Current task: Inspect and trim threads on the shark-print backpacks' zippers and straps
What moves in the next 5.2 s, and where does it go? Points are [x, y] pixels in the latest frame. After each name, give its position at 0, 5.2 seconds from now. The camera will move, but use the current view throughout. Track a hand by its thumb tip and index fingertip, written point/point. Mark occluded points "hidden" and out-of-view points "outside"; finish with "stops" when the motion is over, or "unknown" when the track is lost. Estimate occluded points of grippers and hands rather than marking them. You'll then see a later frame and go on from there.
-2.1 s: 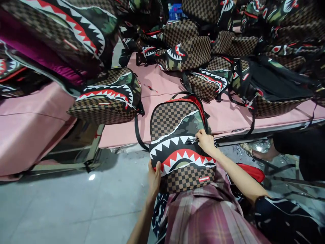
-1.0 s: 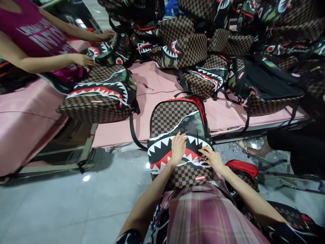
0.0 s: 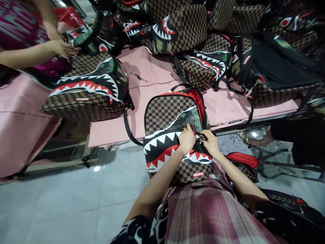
checkered shark-print backpack: [177, 138] [184, 151]
left hand: [194, 135]/[189, 124] [150, 145]/[152, 146]

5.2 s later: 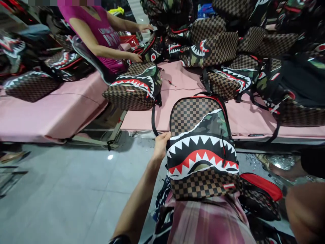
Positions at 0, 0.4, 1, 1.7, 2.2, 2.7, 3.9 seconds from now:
checkered shark-print backpack: [201, 148] [198, 150] [189, 150] [187, 149] [192, 152] [202, 143] [195, 148]
small black thread snips: hidden [206, 136] [181, 133] [194, 124] [204, 117] [236, 109] [216, 155]
left hand: [173, 134]/[174, 137] [166, 134]/[170, 135] [168, 134]/[170, 136] [164, 135]/[167, 139] [152, 133]/[154, 130] [194, 99]/[194, 101] [190, 135]/[195, 135]

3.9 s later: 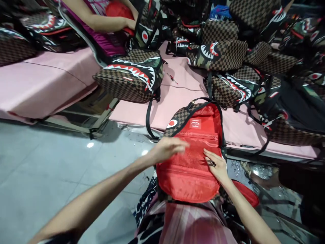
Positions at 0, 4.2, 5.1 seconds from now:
checkered shark-print backpack: [191, 152] hidden [202, 155]
small black thread snips: [210, 163] [265, 153] hidden
right hand: [207, 160]/[203, 155] [260, 144]/[252, 143] [204, 144]/[196, 138]

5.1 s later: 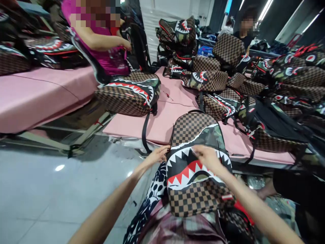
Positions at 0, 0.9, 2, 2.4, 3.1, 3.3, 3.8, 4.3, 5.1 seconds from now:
checkered shark-print backpack: [197, 163] [198, 164] [195, 158] [198, 153] [211, 140] [203, 141] [194, 156] [197, 165] [205, 164]
small black thread snips: hidden [232, 197] [247, 162] [244, 181] [247, 165] [228, 179] [255, 164] [215, 194] [218, 209]
left hand: [170, 152]/[171, 150] [180, 151]/[181, 146] [163, 162]/[165, 157] [173, 163]/[178, 166] [176, 130]/[181, 131] [178, 135]/[179, 135] [182, 187]/[179, 165] [203, 170]/[223, 160] [207, 171]/[225, 167]
right hand: [198, 151]/[191, 147] [229, 181]/[224, 175] [240, 158]/[237, 158] [235, 178]/[232, 182] [239, 160]/[239, 167] [231, 165]/[232, 174] [238, 157]/[231, 153] [214, 189]/[204, 187] [213, 209]/[209, 211]

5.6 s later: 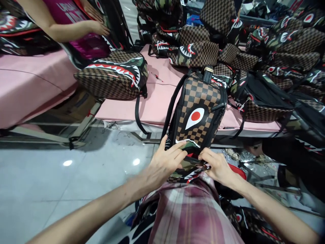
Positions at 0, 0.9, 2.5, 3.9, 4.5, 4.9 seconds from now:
checkered shark-print backpack: [196, 127] [201, 124] [192, 127] [187, 129] [192, 134] [195, 133]
small black thread snips: [205, 166] [201, 168] hidden [194, 144] [205, 142] [206, 148]
left hand: [182, 161]/[189, 156] [179, 167]/[184, 172] [161, 117]/[161, 116] [194, 127]/[205, 121] [198, 133]/[216, 121] [202, 127]/[214, 121]
right hand: [203, 163]/[199, 162] [198, 167]/[194, 170] [218, 151]/[216, 137] [196, 143]/[193, 143] [198, 145]/[200, 140] [198, 149]/[201, 151]

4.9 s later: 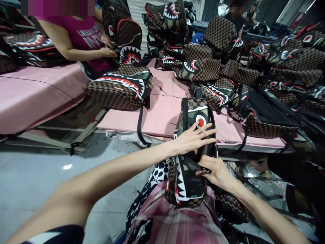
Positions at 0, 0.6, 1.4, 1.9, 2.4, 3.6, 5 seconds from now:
checkered shark-print backpack: [193, 152] [196, 149] [195, 151] [189, 153] [216, 110] [219, 101] [220, 102]
small black thread snips: [204, 171] [200, 169] [195, 167] [210, 162] [233, 155] [240, 92] [235, 94]
left hand: [200, 146]/[214, 141] [183, 173]/[186, 178] [185, 162]/[190, 160] [186, 116]/[185, 122] [193, 132]/[184, 147] [217, 85]/[205, 103] [205, 99]/[199, 111]
right hand: [195, 172]/[198, 174] [201, 179]/[196, 175] [203, 159]/[199, 158] [199, 132]/[208, 121] [218, 148]/[229, 134] [254, 90]/[253, 84] [245, 100]/[246, 91]

